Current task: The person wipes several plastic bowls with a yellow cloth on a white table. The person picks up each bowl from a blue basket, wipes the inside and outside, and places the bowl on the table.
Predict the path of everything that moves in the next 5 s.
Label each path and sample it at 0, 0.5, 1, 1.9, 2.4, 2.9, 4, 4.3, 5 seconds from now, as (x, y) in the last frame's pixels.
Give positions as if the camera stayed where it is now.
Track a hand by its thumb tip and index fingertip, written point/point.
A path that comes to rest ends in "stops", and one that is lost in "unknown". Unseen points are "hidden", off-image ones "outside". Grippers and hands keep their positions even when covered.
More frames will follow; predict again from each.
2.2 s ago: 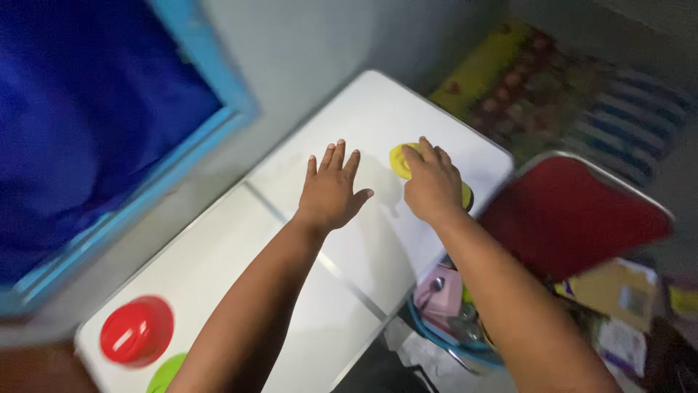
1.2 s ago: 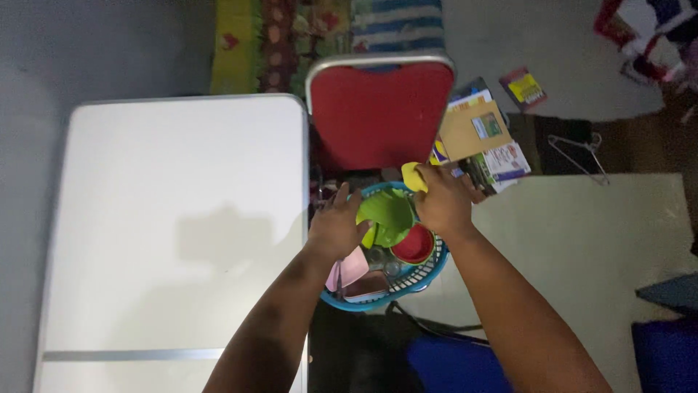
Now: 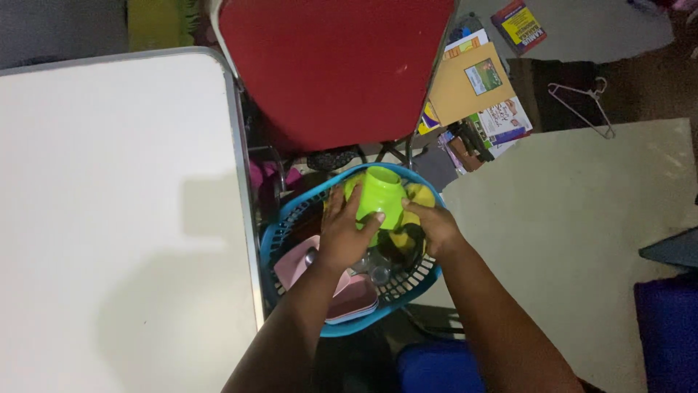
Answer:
yellow cloth with black trim: (414, 210) (384, 205) outside outside outside outside outside outside outside
green plastic bowl: (378, 201) (353, 181) (71, 322) outside outside outside outside outside outside
left hand: (384, 215)/(358, 182) (313, 217)/(292, 189) outside outside outside outside outside outside outside
right hand: (400, 206)/(407, 208) (365, 213)/(386, 176) outside/(106, 372) outside unknown

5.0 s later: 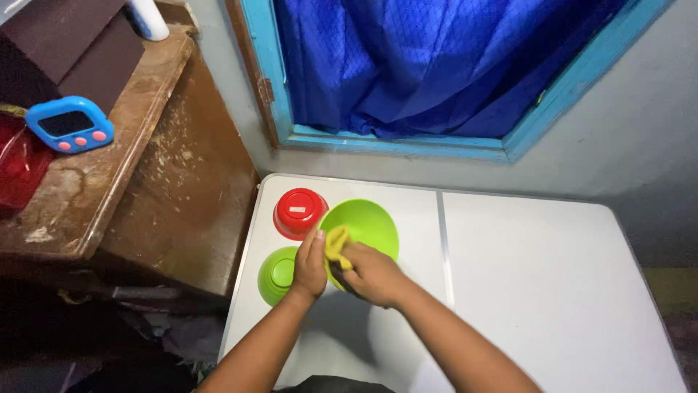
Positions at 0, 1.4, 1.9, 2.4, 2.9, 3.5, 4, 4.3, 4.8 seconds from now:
yellow cloth with black trim: (338, 248) (348, 263) (337, 250) (360, 214) (358, 274) (361, 244) (362, 228) (337, 253) (354, 220)
green plastic bowl: (359, 242) (359, 251) (364, 244) (374, 250) (361, 259) (358, 255) (360, 239) (359, 235) (378, 243)
left hand: (322, 233)/(330, 218) (316, 235)/(329, 223) (318, 234)/(330, 223) (328, 240)/(340, 221) (323, 235)/(337, 226) (327, 232)/(339, 223) (328, 236)/(334, 211) (317, 228)/(328, 209) (333, 231)/(346, 214)
right hand: (337, 267)/(337, 267) (356, 276)/(352, 266) (332, 276)/(330, 253) (355, 227)/(362, 212) (369, 290)/(358, 278) (372, 261)/(366, 251) (369, 209)/(372, 202) (339, 272)/(325, 255) (345, 234)/(354, 215)

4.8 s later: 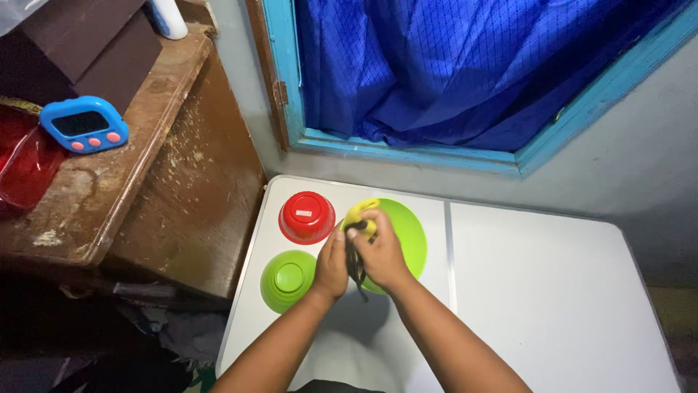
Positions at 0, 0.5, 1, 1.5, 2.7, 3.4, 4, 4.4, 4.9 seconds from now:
yellow cloth with black trim: (362, 219) (384, 224) (392, 220) (364, 283) (349, 255) (359, 268) (412, 242) (369, 220) (403, 218)
green plastic bowl: (385, 245) (369, 246) (369, 244) (367, 249) (373, 242) (370, 248) (375, 262) (382, 226) (374, 247)
left hand: (340, 230)/(354, 213) (329, 231)/(341, 218) (326, 238)/(336, 223) (324, 235)/(333, 221) (328, 230)/(343, 220) (332, 228)/(346, 216) (348, 238)/(347, 248) (353, 221)/(360, 223) (348, 229)/(355, 242)
right hand: (352, 233)/(362, 215) (384, 248)/(382, 229) (392, 220)/(397, 208) (370, 296)/(366, 291) (353, 277)/(341, 257) (363, 279)/(356, 266) (405, 266)/(395, 247) (345, 260)/(352, 228) (398, 216)/(400, 203)

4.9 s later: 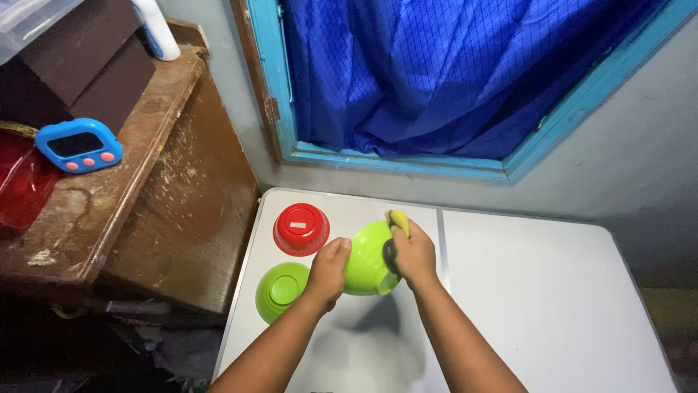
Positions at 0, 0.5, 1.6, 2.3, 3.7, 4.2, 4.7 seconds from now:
yellow cloth with black trim: (397, 229) (405, 237) (405, 213) (405, 211) (388, 210) (378, 225) (403, 203)
green plastic bowl: (370, 259) (359, 249) (360, 225) (362, 223) (358, 233) (354, 243) (359, 243)
left hand: (344, 242)/(351, 254) (322, 224)/(335, 227) (323, 226)/(338, 218) (344, 232)/(350, 219) (330, 233)/(340, 230) (329, 231)/(339, 232) (322, 233)/(333, 237)
right hand: (392, 227)/(394, 215) (394, 236)/(396, 227) (397, 220)/(407, 205) (398, 209)/(408, 199) (359, 232)/(385, 204) (359, 272)/(369, 237) (399, 207)/(402, 218)

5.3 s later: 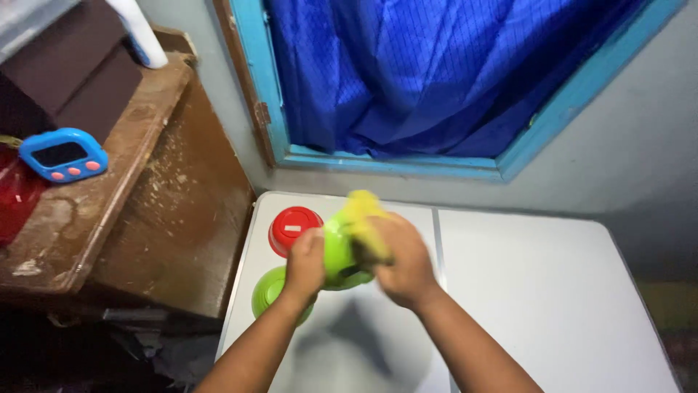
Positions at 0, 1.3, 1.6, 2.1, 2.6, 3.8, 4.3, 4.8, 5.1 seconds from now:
yellow cloth with black trim: (368, 225) (346, 275) (407, 257) (374, 236) (391, 244) (382, 264) (360, 247) (369, 244) (383, 249)
green plastic bowl: (347, 251) (358, 251) (352, 253) (358, 259) (350, 227) (368, 258) (378, 289) (377, 291) (366, 260)
left hand: (324, 232)/(332, 237) (329, 258)/(334, 253) (308, 237)/(317, 235) (332, 229)/(341, 238) (307, 228)/(313, 224) (328, 237)/(336, 229) (358, 251)/(366, 238) (356, 254)/(366, 237) (333, 234)/(345, 221)
right hand: (371, 259)/(363, 227) (353, 301)/(335, 281) (407, 263)/(396, 232) (372, 221)/(372, 205) (380, 240)/(386, 225) (391, 268)/(389, 271) (374, 248)/(363, 227) (370, 251)/(369, 227) (382, 237)/(393, 226)

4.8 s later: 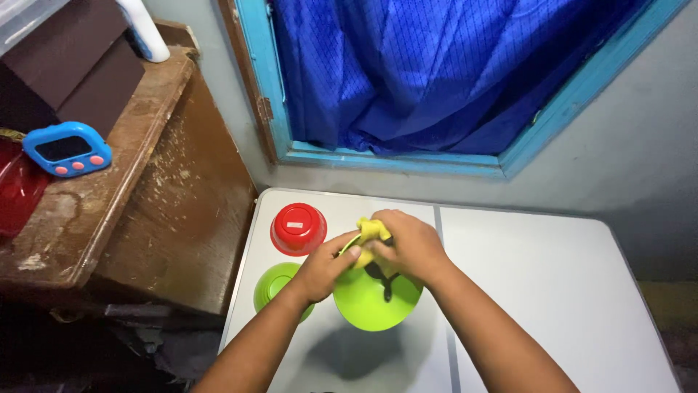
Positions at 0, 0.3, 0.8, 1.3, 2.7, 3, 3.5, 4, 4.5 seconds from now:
yellow cloth with black trim: (370, 240) (383, 245) (379, 250) (388, 257) (387, 262) (390, 264) (377, 259) (377, 259) (387, 259)
green plastic bowl: (377, 287) (366, 256) (363, 255) (372, 277) (370, 256) (377, 271) (362, 253) (359, 250) (371, 271)
left hand: (356, 249)/(367, 233) (334, 229)/(346, 216) (328, 232)/(338, 219) (354, 254)/(357, 235) (336, 250)/(348, 248) (350, 243)/(353, 240) (334, 245)/(333, 239) (317, 235)/(310, 234) (347, 244)/(340, 235)
right hand: (370, 247)/(371, 222) (383, 233)/(394, 222) (380, 234)/(387, 228) (384, 246)/(382, 227) (400, 246)/(403, 241) (392, 245)/(389, 235) (394, 244)/(397, 236) (394, 245)/(398, 237) (392, 242)/(395, 224)

